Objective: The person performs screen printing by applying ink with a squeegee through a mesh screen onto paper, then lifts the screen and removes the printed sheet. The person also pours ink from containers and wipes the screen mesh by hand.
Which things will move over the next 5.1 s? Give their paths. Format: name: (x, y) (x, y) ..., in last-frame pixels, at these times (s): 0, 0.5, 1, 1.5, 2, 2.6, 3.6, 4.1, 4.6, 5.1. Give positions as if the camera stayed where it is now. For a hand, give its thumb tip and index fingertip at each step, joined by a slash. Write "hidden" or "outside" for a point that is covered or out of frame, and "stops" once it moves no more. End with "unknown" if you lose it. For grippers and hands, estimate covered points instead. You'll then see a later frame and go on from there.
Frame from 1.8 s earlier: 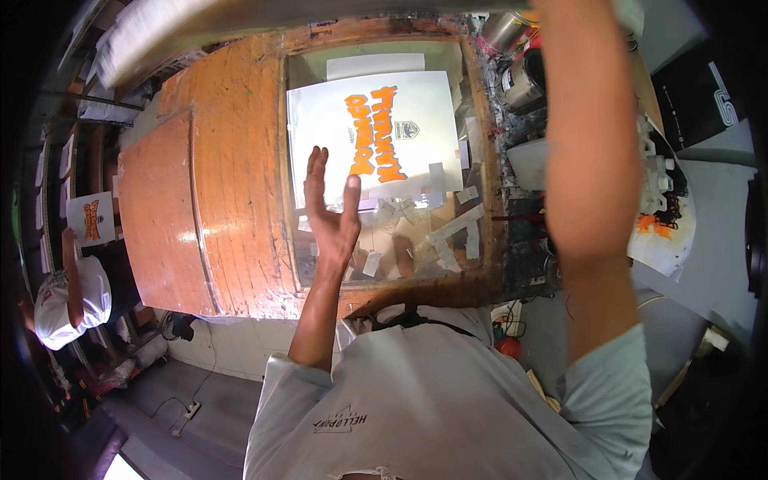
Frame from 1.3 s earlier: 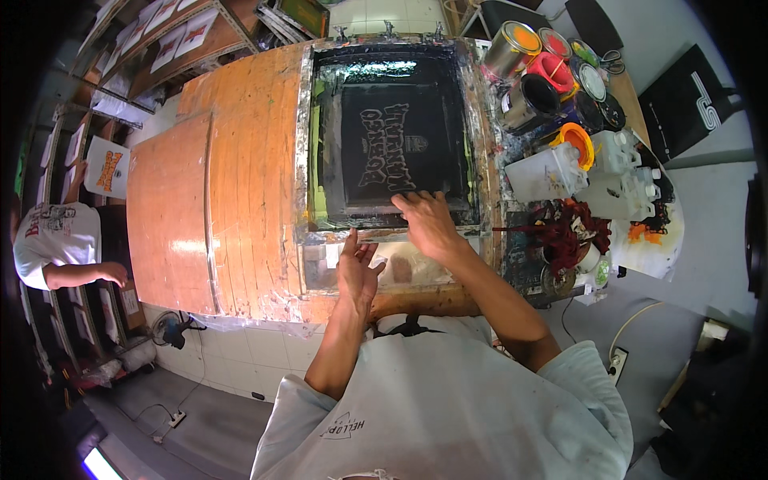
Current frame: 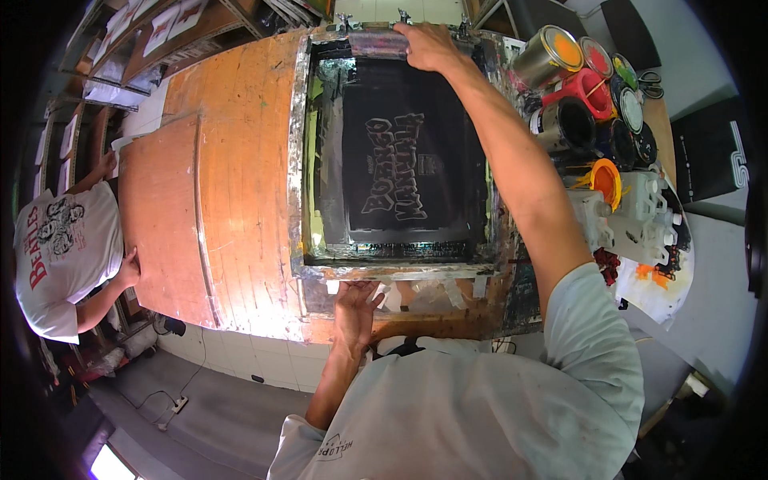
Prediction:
screen printing frame: (396, 156) (397, 160) (394, 117) (441, 75) (417, 150) (401, 156) (399, 151) (402, 153) (394, 155) (389, 158)
squeegee: (390, 46) (407, 28) stops
white sheet with orange lettering: hidden hidden (397, 212) (383, 166) (183, 274) stops
metal can of black ink: (564, 126) (564, 126) (564, 126) (564, 126) (564, 126) (564, 126) (566, 123) (555, 121) (492, 48) (449, 47)
ink-stained translucent plastic jug: (590, 218) (590, 218) (590, 218) (590, 218) (590, 218) (577, 222) (577, 238) stops
left hand: (361, 287)/(363, 272) (335, 299)/(332, 268) (309, 159)/(320, 143) (304, 173)/(302, 167) (302, 257)/(292, 223) (337, 272)/(343, 257) (331, 278)/(346, 268) (331, 279)/(353, 275) (333, 280)/(351, 281) (339, 278)/(367, 276)
right hand: (412, 46)/(397, 26) (461, 21)/outside (560, 171)/(608, 123) (572, 158)/(627, 137) (504, 243)/(535, 214) (574, 227)/(610, 217) (533, 122)/(588, 139) (533, 123)/(580, 128) (474, 76)/(515, 26) (444, 74)/(436, 30)

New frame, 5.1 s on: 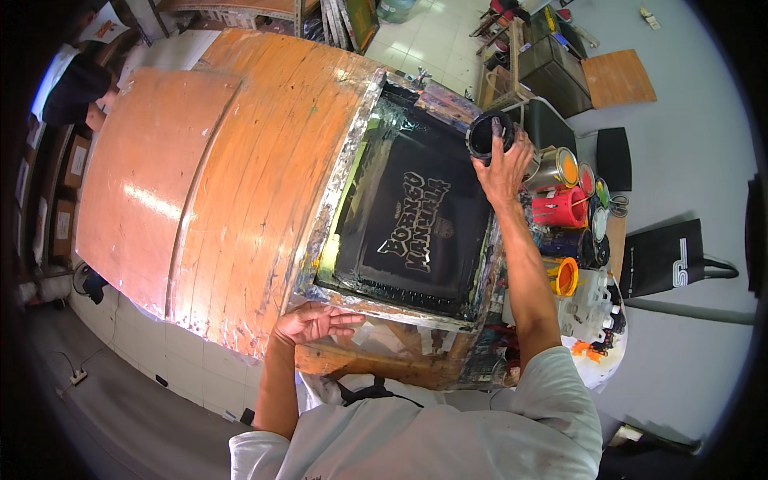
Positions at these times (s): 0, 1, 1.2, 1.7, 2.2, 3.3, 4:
right hand: (476, 158)/(495, 124) (478, 151)/(504, 112) (476, 153)/(512, 116) (480, 160)/(530, 130) (473, 156)/(490, 111) (484, 148)/(488, 101) unknown

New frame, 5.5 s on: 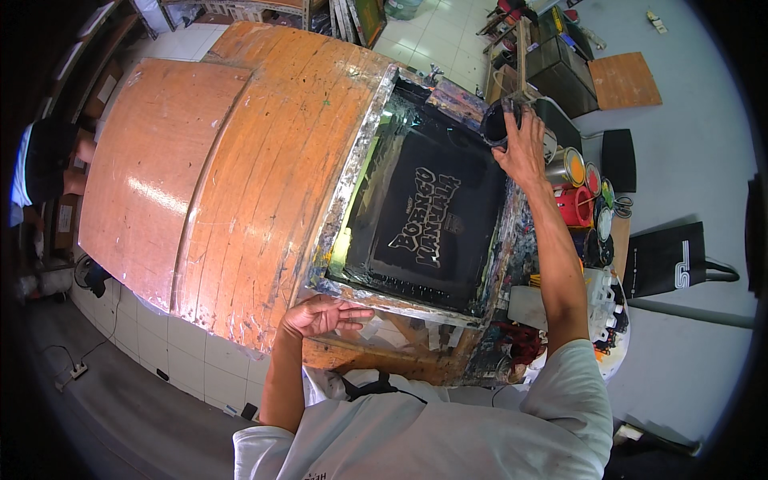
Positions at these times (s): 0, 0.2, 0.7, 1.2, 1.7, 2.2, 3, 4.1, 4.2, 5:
screen printing frame: (421, 204) (422, 205) (421, 204) (421, 204) (419, 205) (413, 204) (402, 197) (410, 200) stops
metal can of black ink: (509, 125) (510, 126) (510, 126) (510, 140) (485, 151) (560, 220) (562, 231) stops
ink-stained translucent plastic jug: (527, 305) (527, 305) (527, 305) (527, 305) (527, 305) (527, 305) (551, 310) (532, 177) (533, 177) (545, 164)
left hand: (338, 300)/(366, 301) (339, 300)/(367, 302) (338, 299)/(366, 303) (337, 299)/(367, 302) (333, 297)/(361, 303) (324, 297)/(346, 289) (317, 289)/(339, 283) (327, 294)/(348, 300) stops
right hand: (499, 147)/(508, 102) (500, 148)/(508, 104) (501, 149)/(508, 103) (495, 147)/(525, 108) (505, 152)/(523, 142) (539, 211)/(572, 223) (536, 311)/(557, 323) (502, 152)/(497, 148) (502, 152)/(497, 148) (501, 156)/(503, 136)

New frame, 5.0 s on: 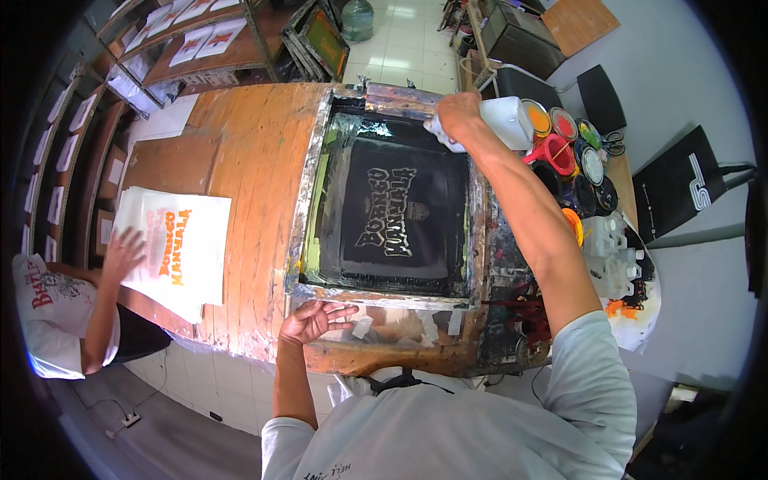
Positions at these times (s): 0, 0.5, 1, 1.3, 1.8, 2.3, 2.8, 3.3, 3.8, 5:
ink-stained translucent plastic jug: (492, 125) (477, 177) (539, 272) stops
translucent plastic jug with white cap: (610, 276) (610, 276) (610, 276) (610, 276) (610, 276) (610, 276) (588, 270) (575, 293) (566, 266) (552, 269)
roll of clear tape: hidden hidden (569, 332) (567, 330) (503, 323) (473, 304) stops
left hand: (316, 301)/(337, 304) (313, 298)/(335, 294) (309, 291)/(325, 288) (307, 290)/(323, 289) (305, 288)/(324, 283) (309, 292)/(327, 287) (389, 326)/(391, 318) (535, 302)/(529, 235) (525, 283)/(517, 219) (547, 284)/(564, 230)
right hand: (454, 134)/(450, 115) (463, 162)/(493, 143) (512, 275)/(544, 275) (556, 328)/(569, 331) (491, 344)/(493, 335) (566, 286)/(572, 285) (608, 247)/(613, 255) (612, 299)/(618, 298) (572, 273)/(579, 273) (553, 254)/(557, 250)

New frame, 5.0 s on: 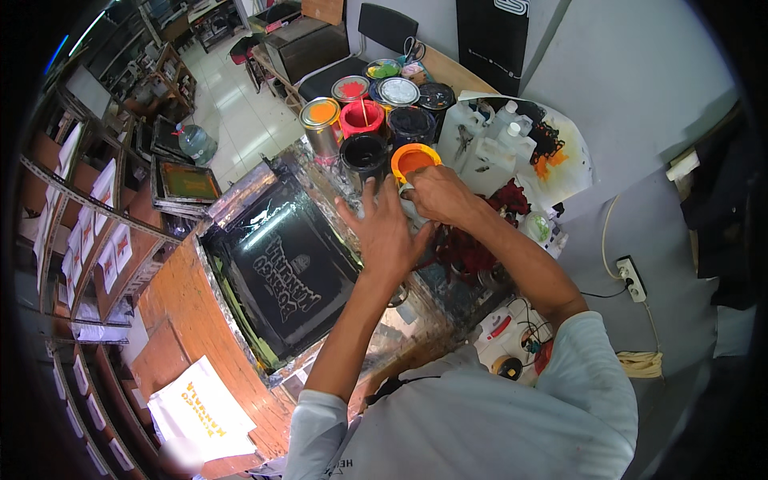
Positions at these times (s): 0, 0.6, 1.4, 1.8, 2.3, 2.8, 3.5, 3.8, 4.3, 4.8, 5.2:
left hand: (427, 226)/(388, 178) (414, 214)/(382, 165) (422, 220)/(387, 168) (410, 212)/(411, 180) (396, 206)/(407, 191) (396, 203)/(404, 187) (418, 188)/(400, 194) (411, 212)/(418, 194) (421, 189)/(394, 192) (409, 196)/(398, 182) (416, 192)/(400, 186)
right hand: (412, 197)/(416, 190) (414, 202)/(414, 189) (415, 209)/(419, 195) (422, 225)/(427, 182) (409, 229)/(431, 195) (404, 222)/(430, 193) (405, 223)/(432, 197) stops

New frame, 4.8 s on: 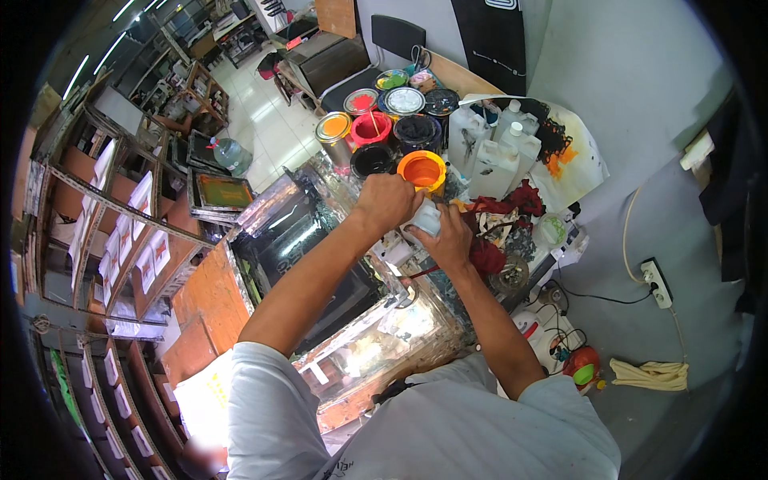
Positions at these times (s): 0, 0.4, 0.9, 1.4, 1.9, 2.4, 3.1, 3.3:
ink-stained translucent plastic jug: (395, 251) (395, 251) (395, 251) (376, 231) (377, 236) (385, 232) (375, 237) (375, 239)
left hand: (412, 203)/(403, 189) (418, 198)/(403, 193) (447, 345)/(443, 329) (410, 307)/(415, 298) (359, 239)/(362, 228) (356, 247)/(358, 238) (352, 250)/(357, 233) (358, 249)/(357, 233)
right hand: (411, 232)/(435, 203) (410, 232)/(436, 204) (439, 226)/(457, 195) (383, 256)/(390, 229) (380, 261)/(389, 231) (377, 269)/(386, 239) (373, 275)/(381, 247) (376, 280)/(386, 251)

